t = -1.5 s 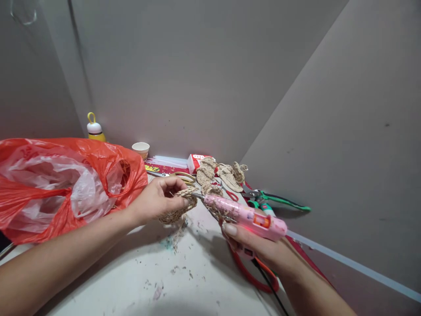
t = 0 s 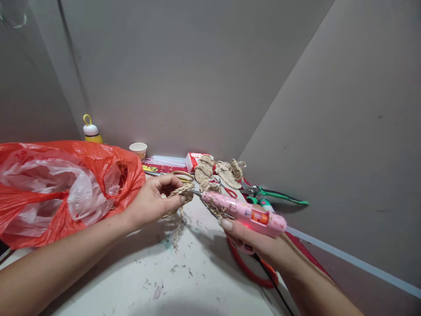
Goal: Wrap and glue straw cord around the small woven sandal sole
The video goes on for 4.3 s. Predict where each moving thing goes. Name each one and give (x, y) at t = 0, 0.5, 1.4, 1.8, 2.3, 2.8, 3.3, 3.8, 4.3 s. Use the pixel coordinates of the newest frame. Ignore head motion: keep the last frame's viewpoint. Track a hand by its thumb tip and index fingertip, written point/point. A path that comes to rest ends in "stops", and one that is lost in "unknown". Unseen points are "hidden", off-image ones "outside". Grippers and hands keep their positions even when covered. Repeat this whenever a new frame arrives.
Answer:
woven straw sandal sole with trailing cord: (177, 199) (166, 185) (128, 200) (142, 189) (149, 208) (149, 209) (149, 217) (142, 205) (148, 199)
pink hot glue gun: (247, 215) (224, 226) (192, 241) stops
left hand: (190, 200)/(184, 196) (178, 179)/(172, 175) (155, 188)/(143, 191) (160, 188)/(149, 188) (167, 195)/(161, 188) (178, 194)/(165, 185) (180, 200)/(168, 192) (168, 184)/(156, 176) (168, 176)/(162, 162)

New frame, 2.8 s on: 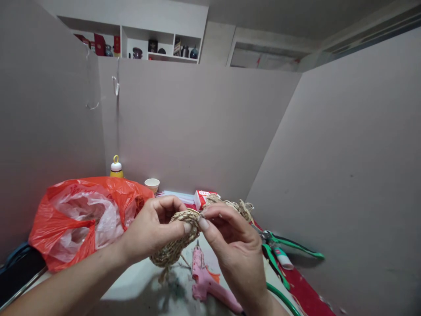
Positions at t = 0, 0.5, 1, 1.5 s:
left hand: (195, 228)/(186, 221) (197, 233)/(188, 226) (189, 220)/(181, 214) (189, 215)/(184, 204)
right hand: (201, 219)/(202, 220) (208, 235)/(204, 229) (200, 223)/(197, 214) (198, 220)/(202, 220)

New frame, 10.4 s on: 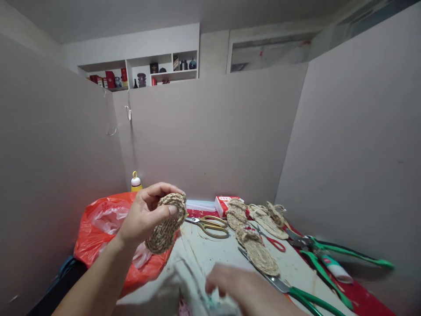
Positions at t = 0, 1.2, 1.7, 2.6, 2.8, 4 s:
woven straw sandal sole with trailing cord: (166, 223) (176, 233) (179, 234) (183, 238) (183, 238) (196, 235)
left hand: (179, 208)/(181, 196) (190, 217)/(192, 205) (193, 217)/(197, 207) (192, 213)/(199, 203) (192, 213)/(199, 202) (193, 219)/(190, 188)

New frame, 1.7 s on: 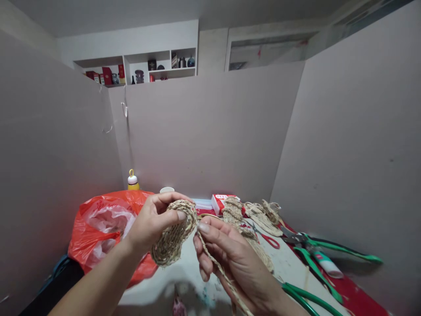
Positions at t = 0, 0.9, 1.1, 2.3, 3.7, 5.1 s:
woven straw sandal sole with trailing cord: (174, 233) (178, 236) (178, 237) (191, 233) (189, 240) (196, 213)
left hand: (188, 215)/(193, 205) (188, 211)/(195, 201) (187, 211)/(194, 200) (188, 217)/(186, 186) (187, 223)/(192, 206) (193, 210)/(194, 205)
right hand: (197, 222)/(201, 238) (199, 225)/(196, 232) (199, 225)/(197, 231) (200, 236)/(202, 215) (200, 240)/(193, 219) (214, 212)/(200, 218)

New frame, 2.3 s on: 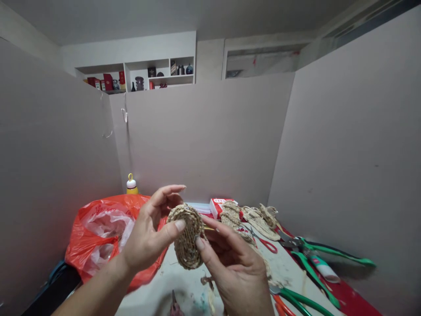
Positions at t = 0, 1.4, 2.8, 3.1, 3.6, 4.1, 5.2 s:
woven straw sandal sole with trailing cord: (187, 236) (185, 243) (193, 216) (196, 215) (200, 211) (200, 212) (185, 226)
left hand: (184, 220)/(183, 190) (183, 226)/(189, 209) (190, 213)/(191, 209) (190, 209)/(192, 213) (193, 215)/(191, 214) (194, 215)/(190, 216) (173, 220)/(199, 231)
right hand: (196, 239)/(199, 219) (196, 243)/(190, 222) (210, 216)/(197, 222) (201, 224)/(195, 226) (205, 218)/(201, 223) (204, 220)/(199, 227) (202, 226)/(193, 221)

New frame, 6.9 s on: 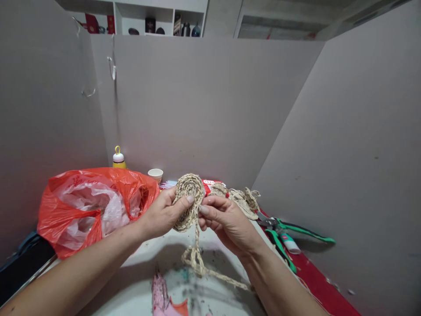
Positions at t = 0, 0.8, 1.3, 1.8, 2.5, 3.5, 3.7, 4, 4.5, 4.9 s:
woven straw sandal sole with trailing cord: (188, 202) (187, 202) (187, 201) (188, 202) (188, 202) (191, 207) (190, 204) (188, 200) (191, 203) (180, 190)
left hand: (201, 196)/(198, 205) (201, 196)/(197, 206) (199, 195)/(195, 203) (198, 195)/(195, 207) (199, 196)/(195, 208) (204, 202)/(202, 212) (200, 199)/(200, 210) (198, 197)/(197, 202) (206, 204)/(204, 209) (190, 190)/(185, 190)
right hand: (200, 207)/(202, 209) (199, 206)/(200, 206) (200, 205)/(202, 205) (203, 205)/(204, 206) (203, 206)/(205, 203) (208, 199)/(209, 203) (206, 200)/(209, 197) (207, 199)/(206, 196) (205, 202)/(204, 204) (218, 189)/(217, 195)

